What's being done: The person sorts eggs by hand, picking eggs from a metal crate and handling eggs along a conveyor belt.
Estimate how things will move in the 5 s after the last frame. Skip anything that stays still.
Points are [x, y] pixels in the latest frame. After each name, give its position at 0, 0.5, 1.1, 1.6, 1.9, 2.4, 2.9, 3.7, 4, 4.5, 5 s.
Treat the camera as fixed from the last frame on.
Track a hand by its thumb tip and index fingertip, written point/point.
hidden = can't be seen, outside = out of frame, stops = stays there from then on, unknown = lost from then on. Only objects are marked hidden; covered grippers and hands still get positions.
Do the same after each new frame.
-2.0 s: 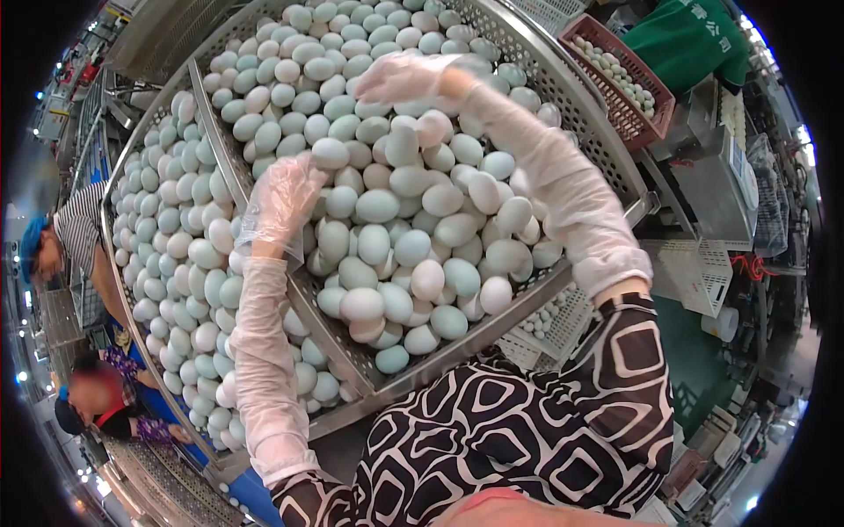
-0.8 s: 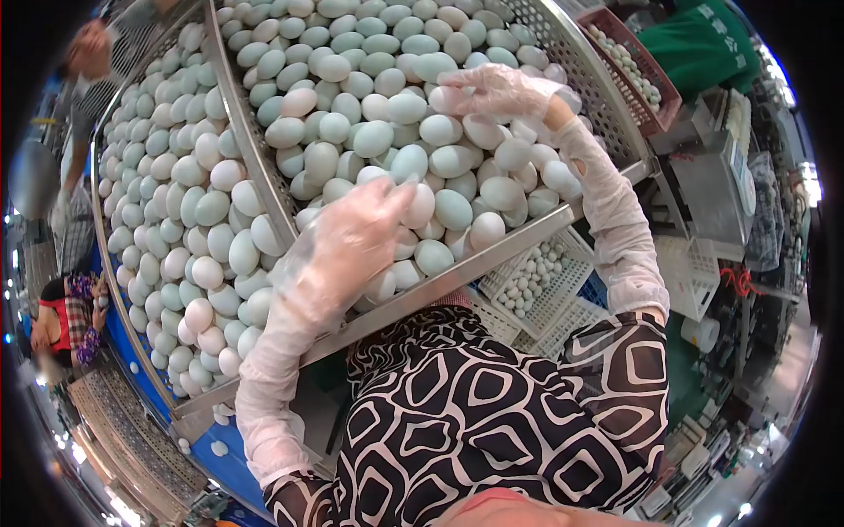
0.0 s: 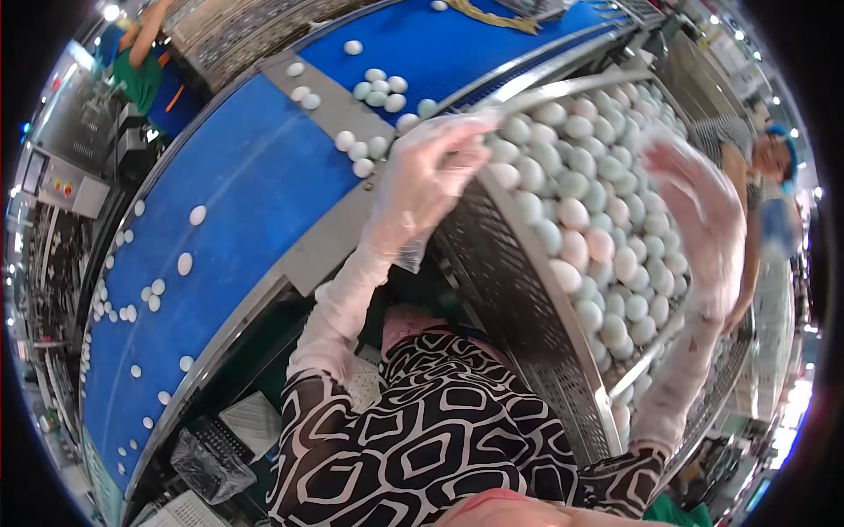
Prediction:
pale blue egg: [377, 148] [377, 148] [368, 136] [363, 107] [342, 113] [197, 209] [242, 409] hidden hidden hidden hidden
bluish white egg: [359, 152] [359, 152] [349, 157] [351, 131] hidden hidden hidden hidden hidden hidden hidden
pinkish white egg: [363, 167] [363, 167] [363, 167] [363, 167] [363, 167] [363, 167] [363, 167] [363, 167] [174, 365] [174, 310] [229, 280]
white egg: hidden hidden hidden hidden hidden hidden [193, 286] [193, 286] [193, 286] [193, 286] [211, 251]
pale blue egg: hidden hidden hidden hidden hidden hidden hidden [289, 246] [289, 246] [295, 240] [423, 290]
white egg: hidden hidden hidden hidden hidden hidden [303, 266] [303, 266] [283, 296] hidden hidden
left hand: [484, 152]/[488, 127] [350, 186]/[328, 148] [350, 162]/[340, 129] [350, 130]/[347, 107] [340, 101]/[332, 94] [176, 211]/[183, 202] [227, 420]/[230, 413] [154, 433]/[159, 432] [170, 363]/[165, 361] [180, 301]/[163, 292] [210, 237]/[205, 224]
right hand: [665, 180]/[660, 140] [302, 98]/[305, 92] [360, 134]/[361, 118] [370, 82]/[358, 90] [350, 93]/[345, 100] [223, 189]/[219, 185] [200, 283]/[201, 282] [205, 275]/[207, 270] [203, 317]/[197, 306] [259, 226]/[264, 220] [274, 230]/[269, 223]

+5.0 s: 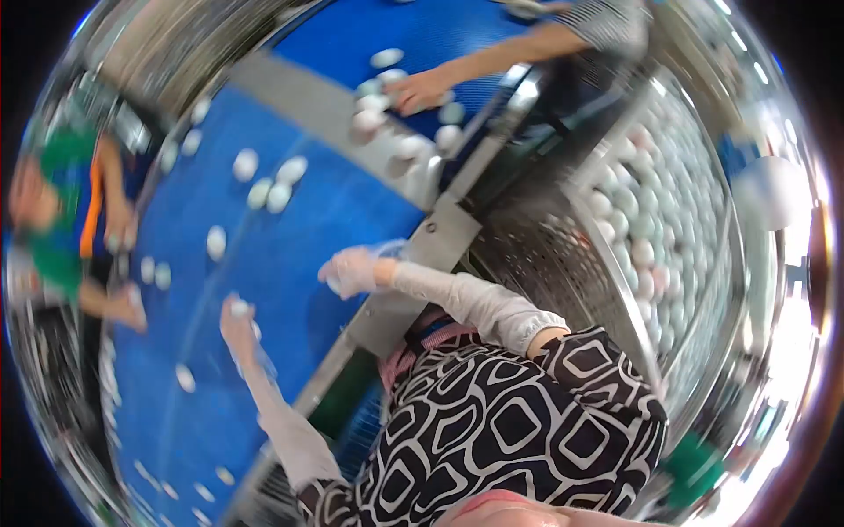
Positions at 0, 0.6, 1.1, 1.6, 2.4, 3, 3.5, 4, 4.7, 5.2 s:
pinkish white egg: [345, 385] [665, 274] [703, 343] hidden hidden hidden hidden hidden hidden hidden
white egg: [240, 310] [655, 220] [693, 327] [681, 373] hidden hidden hidden hidden hidden hidden
pale blue egg: [518, 323] [685, 352] [656, 358] hidden hidden hidden hidden hidden hidden hidden
pale green egg: hidden hidden hidden hidden hidden [243, 135] [243, 135] [243, 135] [243, 135] [216, 396]
left hand: [251, 309]/[237, 294] [680, 280]/[697, 254] [705, 356]/[713, 349] [688, 390]/[695, 390] [713, 365]/[725, 356] [354, 175]/[327, 153] [261, 215]/[234, 197] [218, 158]/[202, 152] [274, 172]/[251, 157] [217, 401]/[200, 407]
right hand: [344, 292]/[330, 283] [693, 368]/[709, 354] [675, 385]/[681, 375] [670, 403]/[677, 392] [697, 399]/[704, 390] [479, 299]/[463, 274] [339, 158]/[320, 135] [331, 93]/[317, 73] [274, 101]/[260, 91] [219, 322]/[202, 317]

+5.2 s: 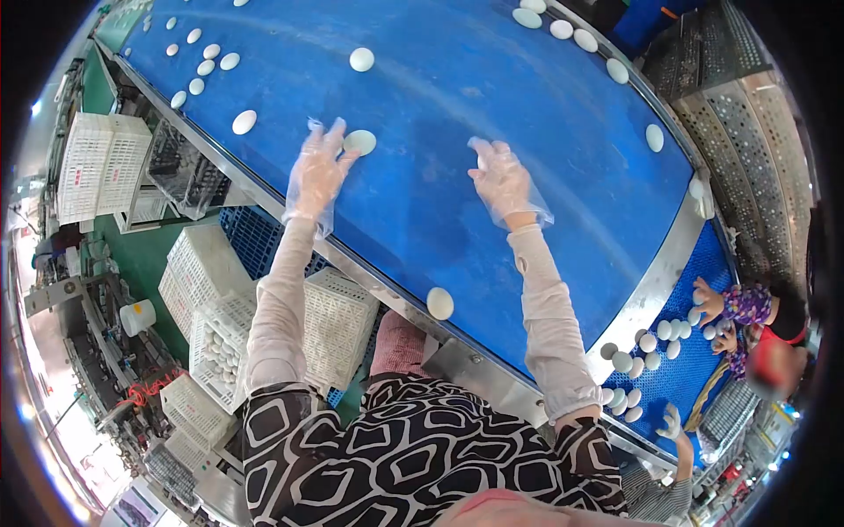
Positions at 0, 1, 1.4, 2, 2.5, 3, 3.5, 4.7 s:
pale green egg: [359, 142] [448, 173] [591, 345] outside outside hidden hidden hidden
pale green egg: hidden hidden [557, 401] outside hidden hidden hidden hidden
beige egg: [439, 303] [460, 319] [488, 457] outside outside outside hidden hidden
left hand: [357, 153]/[344, 122] [450, 192]/[453, 158] [589, 417]/[615, 400] outside outside outside outside [482, 304]/[490, 271]
right hand: [473, 172]/[477, 144] [452, 331]/[464, 304] [471, 478]/[505, 459] outside outside outside outside [523, 372]/[550, 355]

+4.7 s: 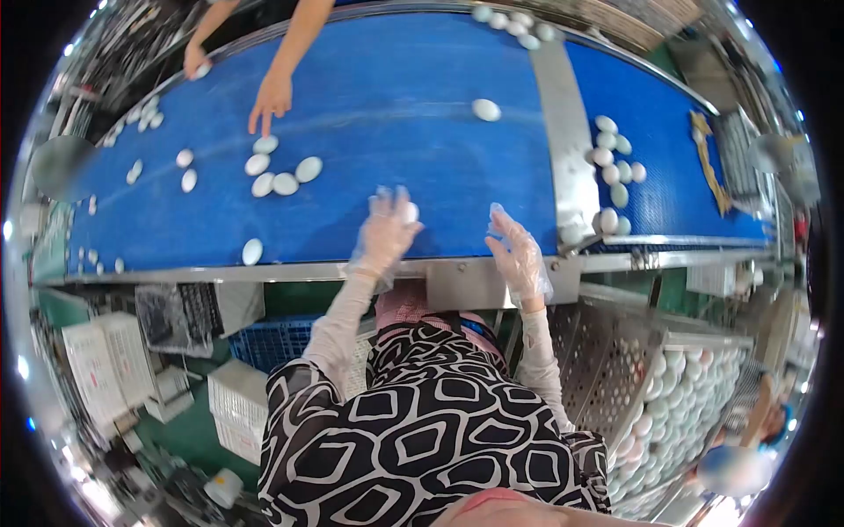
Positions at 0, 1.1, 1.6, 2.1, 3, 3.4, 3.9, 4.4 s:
pale green egg: [487, 109] [338, 168] [392, 162] [513, 228] outside outside hidden hidden
off-white egg: [407, 212] hidden hidden [490, 263] [604, 525] hidden hidden hidden
pale blue egg: hidden [366, 160] [475, 198] [551, 300] outside outside outside outside
white egg: hidden [391, 178] [485, 236] [552, 336] outside outside hidden hidden
left hand: [416, 221]/[399, 192] [345, 183]/[333, 148] [404, 167]/[393, 138] [492, 204]/[528, 211] outside outside outside/[593, 524] outside
right hand: [489, 240]/[496, 208] [363, 168]/[353, 147] [502, 194]/[458, 183] [571, 319]/[539, 275] outside outside outside outside

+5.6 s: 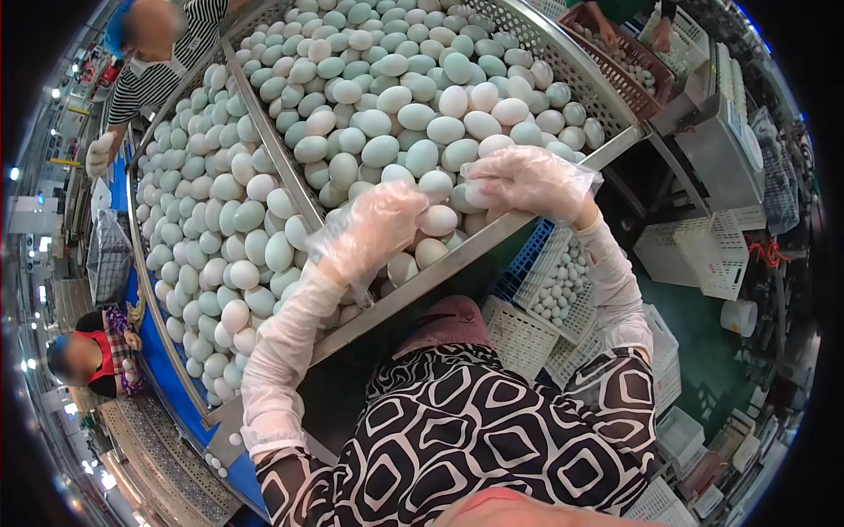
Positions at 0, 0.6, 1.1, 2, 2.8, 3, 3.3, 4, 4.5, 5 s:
pale blue egg: hidden hidden hidden hidden [292, 519] [280, 510] [261, 489] outside [384, 525] [371, 518]
bluish white egg: hidden hidden hidden hidden [308, 518] [300, 511] [289, 501] hidden hidden hidden
pale green egg: hidden hidden hidden hidden [292, 484] [277, 475] [298, 487] [354, 511] outside outside
left hand: [419, 222]/[425, 212] [389, 222]/[395, 207] [390, 262]/[395, 238] [220, 445]/[199, 441] [300, 519]/outside [285, 502]/[276, 509] [268, 480]/[257, 483] outside [381, 516]/outside [367, 509]/[373, 519]
right hand: [488, 188]/[474, 172] [458, 201]/[440, 179] [459, 199]/[448, 189] [331, 471]/[309, 474] [296, 483]/[287, 491] [279, 473]/[274, 480] [248, 442]/[238, 440] [358, 510]/[356, 516] outside outside

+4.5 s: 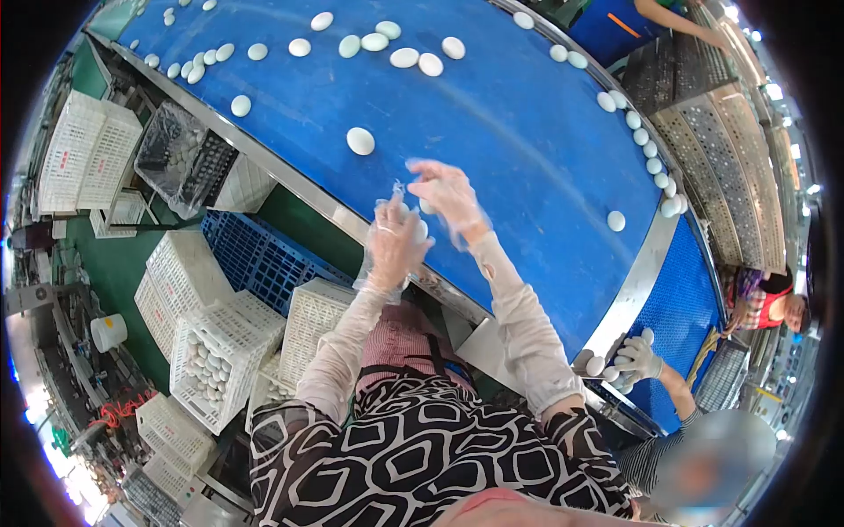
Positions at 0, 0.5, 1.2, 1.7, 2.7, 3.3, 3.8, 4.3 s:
pale blue egg: [418, 231] [444, 251] [536, 365] [591, 441] outside hidden hidden hidden
pale green egg: [429, 204] [409, 191] [511, 385] [562, 498] hidden hidden hidden hidden
white egg: [360, 141] [380, 166] [468, 225] [409, 457] outside hidden hidden hidden
left hand: [427, 242]/[416, 215] [451, 266]/[441, 239] [472, 298]/[464, 271] [581, 446]/[600, 429] outside outside outside outside
right hand: [411, 188]/[415, 168] [385, 173]/[378, 154] [452, 213]/[450, 209] [546, 498]/[579, 495] outside outside outside outside

